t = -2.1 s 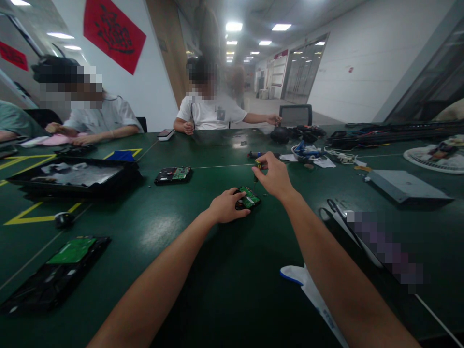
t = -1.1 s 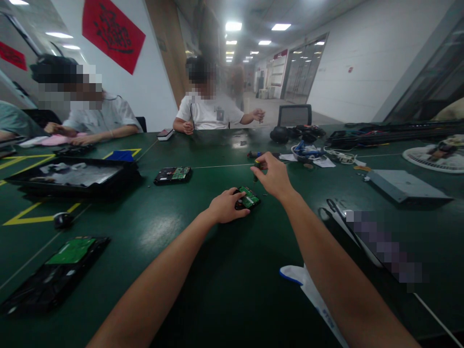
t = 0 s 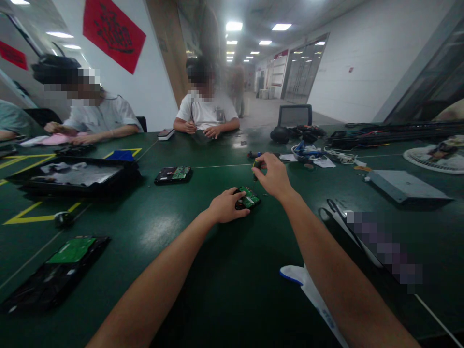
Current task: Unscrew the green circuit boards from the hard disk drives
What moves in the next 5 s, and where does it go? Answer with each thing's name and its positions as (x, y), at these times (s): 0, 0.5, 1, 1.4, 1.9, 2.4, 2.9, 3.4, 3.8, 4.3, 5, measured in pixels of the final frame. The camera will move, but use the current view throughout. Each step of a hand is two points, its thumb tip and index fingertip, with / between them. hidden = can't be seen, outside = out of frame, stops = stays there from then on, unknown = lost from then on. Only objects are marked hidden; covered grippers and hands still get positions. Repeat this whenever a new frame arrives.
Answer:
yellow and black screwdriver: (255, 173) (256, 173) (257, 172) (256, 172) (257, 171) (258, 171) (264, 167) (271, 194) (270, 195) (269, 194) (267, 190)
right hand: (255, 168)/(255, 162) (254, 168)/(258, 162) (254, 168)/(256, 162) (254, 168)/(256, 163) (252, 172)/(255, 158) (251, 172)/(254, 166) (258, 164)/(259, 159) (269, 196)/(269, 193) (270, 194)/(269, 195) (270, 193)/(268, 195) (264, 194)/(263, 195)

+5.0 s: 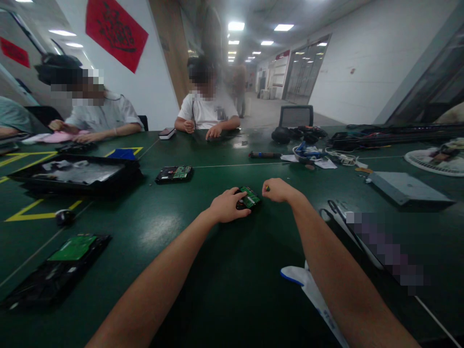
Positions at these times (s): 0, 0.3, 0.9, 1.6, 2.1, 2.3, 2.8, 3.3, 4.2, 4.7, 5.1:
black hard disk drive with green circuit board: (249, 200) (248, 200) (249, 200) (249, 200) (249, 200) (248, 199) (249, 200) (249, 200) (249, 200) (248, 202) (248, 210)
yellow and black screwdriver: (268, 190) (260, 192) (263, 190) (270, 177) (268, 175) (264, 176) (263, 176) (263, 176) (263, 181) (257, 181) (258, 178)
left hand: (251, 212)/(247, 193) (251, 211)/(247, 193) (251, 212)/(247, 193) (251, 212)/(246, 192) (251, 211)/(247, 192) (251, 211)/(247, 192) (251, 211)/(247, 192) (251, 211)/(246, 192) (251, 211)/(247, 192) (256, 211)/(247, 194) (257, 214)/(246, 205)
right hand: (265, 195)/(264, 195) (258, 199)/(257, 199) (260, 195)/(259, 194) (266, 180)/(267, 174) (264, 175)/(262, 172) (262, 177)/(260, 173) (261, 178)/(259, 173) (259, 176)/(258, 170) (258, 174)/(256, 181) (254, 169)/(251, 178) (255, 166)/(252, 172)

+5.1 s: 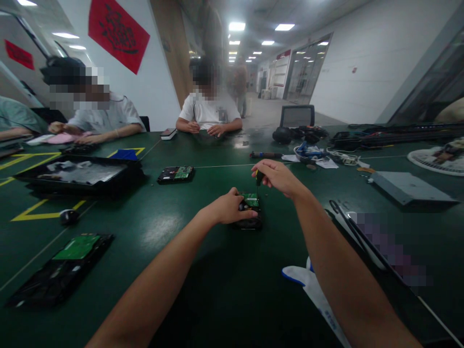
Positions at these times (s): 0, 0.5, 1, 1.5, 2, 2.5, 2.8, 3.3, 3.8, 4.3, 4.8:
left hand: (258, 214)/(247, 205) (234, 225)/(246, 202) (238, 224)/(245, 200) (243, 217)/(245, 204) (240, 209)/(241, 204) (236, 205)/(241, 202) stops
right hand: (256, 166)/(253, 172) (259, 163)/(257, 168) (259, 160)/(256, 168) (255, 164)/(255, 170) (254, 165)/(251, 167) (256, 162)/(250, 168) (256, 164)/(255, 170) (256, 163)/(261, 161) (255, 163)/(257, 164) (258, 166)/(258, 162) (257, 167)/(254, 161)

